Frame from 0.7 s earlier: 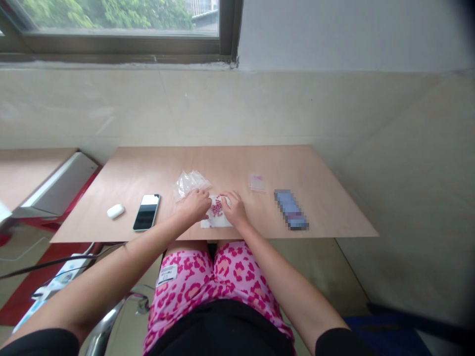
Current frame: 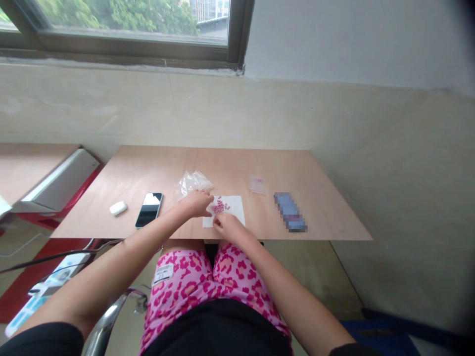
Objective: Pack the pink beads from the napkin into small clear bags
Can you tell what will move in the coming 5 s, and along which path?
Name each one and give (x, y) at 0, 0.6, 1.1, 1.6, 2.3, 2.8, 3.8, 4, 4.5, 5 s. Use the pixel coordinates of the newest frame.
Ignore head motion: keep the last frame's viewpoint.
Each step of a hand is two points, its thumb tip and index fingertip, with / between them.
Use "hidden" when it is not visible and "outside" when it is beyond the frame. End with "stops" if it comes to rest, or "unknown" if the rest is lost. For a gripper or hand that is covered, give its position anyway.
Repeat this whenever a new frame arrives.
small clear zip bag: (211, 207) (201, 193) (184, 188) (182, 189) (180, 188) (182, 187) hidden hidden hidden hidden
small clear zip bag: (258, 185) (258, 185) (258, 185) (258, 185) (258, 185) (258, 185) (235, 205) (219, 216) (214, 212) (213, 220)
left hand: (210, 214)/(213, 205) (203, 180)/(212, 190) (180, 184)/(178, 172) (174, 198)/(186, 185) (183, 192)/(178, 186) (185, 198)/(176, 180) (212, 218)/(217, 214) (216, 223)/(217, 219) (210, 217)/(208, 214) (211, 222)/(208, 224)
right hand: (216, 223)/(214, 225) (216, 223)/(213, 223) (227, 210)/(225, 210) (232, 207)/(230, 206) (234, 207)/(231, 206) (258, 194)/(258, 188) (240, 201)/(239, 197) (226, 212)/(225, 207) (225, 212)/(226, 216) (217, 223)/(219, 228)

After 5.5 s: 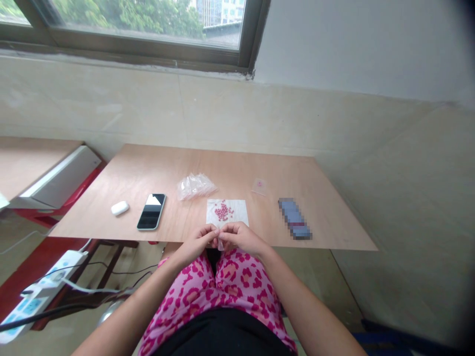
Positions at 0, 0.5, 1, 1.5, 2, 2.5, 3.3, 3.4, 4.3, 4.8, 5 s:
left hand: (220, 231)/(218, 242) (222, 231)/(218, 241) (220, 231)/(219, 240) (221, 232)/(221, 242) (219, 235)/(216, 244) (217, 236)/(215, 245) (215, 235)/(215, 235) (223, 243)/(220, 220) (224, 246)/(223, 223) (223, 243)/(222, 219) (222, 243)/(220, 219)
right hand: (219, 236)/(220, 241) (217, 238)/(217, 245) (218, 234)/(219, 237) (218, 233)/(220, 238) (216, 233)/(220, 235) (216, 237)/(218, 243) (221, 233)/(222, 232) (222, 233)/(223, 232) (220, 233)/(217, 238) stops

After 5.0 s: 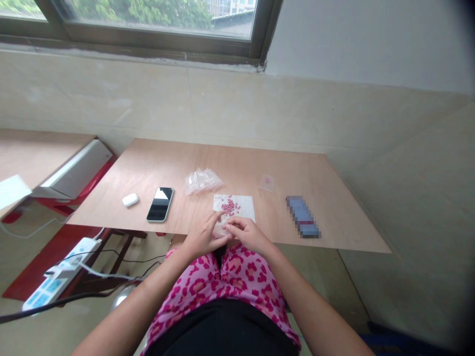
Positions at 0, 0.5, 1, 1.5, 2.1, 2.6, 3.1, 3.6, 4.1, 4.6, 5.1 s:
small clear zip bag: (220, 229) (221, 233) (220, 230) (221, 230) (221, 226) (221, 225) (223, 232) (222, 228) (226, 226) (217, 233) (216, 214)
left hand: (228, 237)/(227, 213) (229, 242)/(232, 220) (227, 237)/(228, 221) (225, 238)/(227, 220) (227, 237)/(224, 217) (227, 230)/(223, 219) (228, 227)/(231, 223) (231, 237)/(234, 217) (226, 241)/(232, 225) (226, 228)/(231, 225) (221, 217)/(218, 208)
right hand: (226, 226)/(225, 230) (226, 233)/(223, 234) (226, 232)/(223, 232) (224, 233)/(221, 231) (225, 231)/(226, 235) (227, 233)/(223, 234) (230, 229)/(226, 230) (229, 226)/(225, 227) (235, 220)/(235, 226) (226, 232)/(224, 235) (239, 201)/(234, 194)

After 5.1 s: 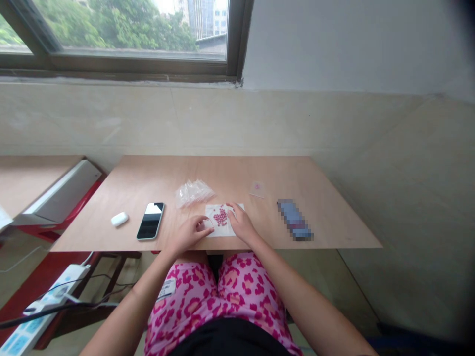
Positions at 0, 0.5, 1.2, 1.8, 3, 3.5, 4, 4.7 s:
small clear zip bag: (207, 225) (214, 216) (213, 214) (206, 209) (181, 198) (181, 196) (184, 194) hidden
small clear zip bag: (258, 189) (258, 189) (258, 189) (258, 189) (258, 189) (258, 189) (254, 188) (248, 198)
left hand: (213, 228)/(209, 219) (218, 222)/(211, 216) (217, 221)/(211, 213) (212, 213)/(204, 214) (179, 206)/(186, 190) (182, 201)/(183, 196) (189, 204)/(180, 189) (201, 222)/(201, 216)
right hand: (229, 210)/(224, 203) (228, 202)/(222, 196) (227, 202)/(220, 198) (226, 202)/(220, 202) (223, 204)/(219, 205) (223, 205)/(219, 206) (251, 193)/(249, 188) (250, 194)/(248, 196)

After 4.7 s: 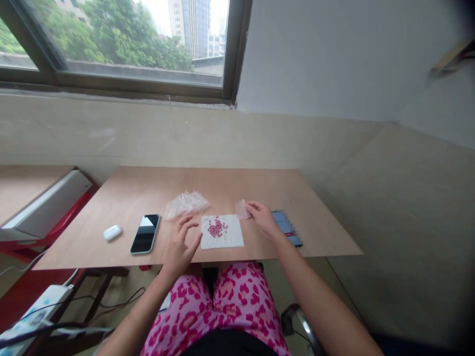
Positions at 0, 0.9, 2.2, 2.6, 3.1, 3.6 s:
small clear zip bag: (243, 210) (214, 264) (215, 262) (214, 250) (213, 253) (216, 258)
left hand: (200, 234)/(199, 227) (211, 269)/(208, 273) (211, 276)/(214, 247) (202, 253)/(199, 234) (204, 243)/(205, 249) (211, 260)/(207, 237)
right hand: (245, 206)/(243, 208) (220, 270)/(220, 268) (218, 266)/(219, 275) (219, 255)/(216, 245) (219, 258)/(214, 248) (216, 265)/(212, 253)

